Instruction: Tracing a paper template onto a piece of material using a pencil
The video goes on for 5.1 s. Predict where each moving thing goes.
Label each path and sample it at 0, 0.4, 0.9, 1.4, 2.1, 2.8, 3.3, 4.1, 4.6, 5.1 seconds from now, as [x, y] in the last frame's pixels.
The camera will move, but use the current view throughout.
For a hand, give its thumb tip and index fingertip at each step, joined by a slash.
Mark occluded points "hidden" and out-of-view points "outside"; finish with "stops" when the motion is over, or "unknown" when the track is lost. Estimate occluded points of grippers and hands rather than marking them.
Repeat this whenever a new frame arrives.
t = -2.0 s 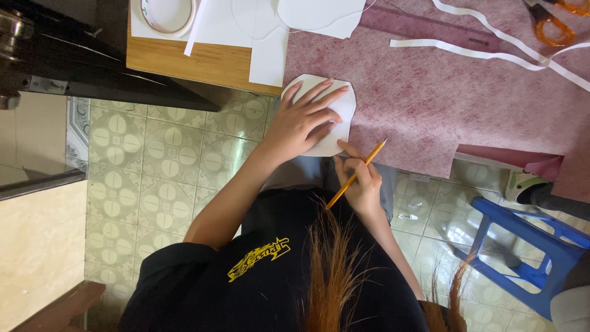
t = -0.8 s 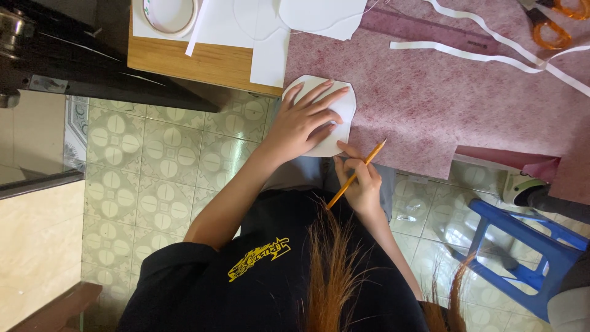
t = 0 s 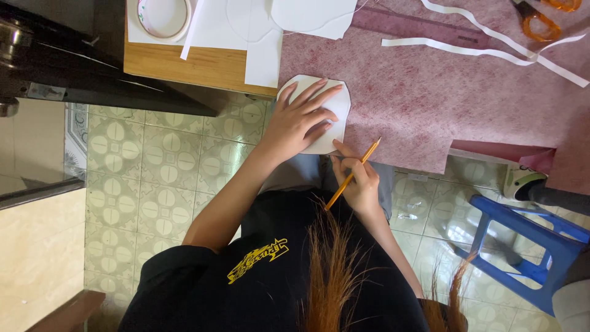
orange pencil: [353, 174] [353, 176] [350, 177] [362, 195] [353, 170] stops
right hand: [334, 156]/[343, 172] [336, 158]/[343, 174] [333, 161]/[339, 174] [365, 198]/[357, 159] [346, 156]/[348, 151] [356, 161]/[350, 148] stops

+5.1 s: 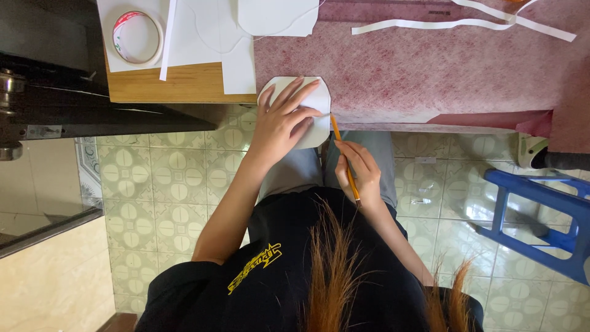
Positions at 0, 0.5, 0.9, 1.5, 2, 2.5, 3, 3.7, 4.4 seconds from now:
orange pencil: [346, 160] [368, 153] [397, 119] [389, 66] [385, 71] [382, 71] [381, 71] [398, 62] [384, 80]
right hand: [344, 154]/[336, 143] [371, 163]/[357, 136] [395, 89]/[360, 86] [324, 56]/[348, 77] [327, 55]/[354, 76] [329, 52]/[353, 77] [329, 52]/[353, 77] [342, 46]/[357, 65] [369, 38]/[332, 39]

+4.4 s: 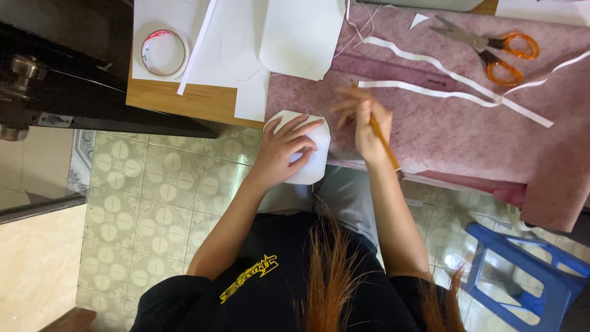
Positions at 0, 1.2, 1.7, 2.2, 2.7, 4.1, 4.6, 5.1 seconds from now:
white paper template: [297, 147] [341, 138] [339, 139] [341, 141] [343, 142] [342, 137] stops
pink mottled sheet of material: [424, 113] [424, 113] [420, 118] [420, 121] [413, 126] stops
left hand: [313, 150]/[315, 151] [270, 147]/[256, 138] [275, 164]/[272, 154] [282, 172]/[283, 172] [277, 165]/[277, 154] [274, 138]/[274, 149] stops
right hand: [371, 98]/[339, 91] [351, 107]/[371, 111] [353, 108]/[379, 119] [353, 109]/[379, 121] [356, 109]/[379, 123] [355, 104]/[377, 117] stops

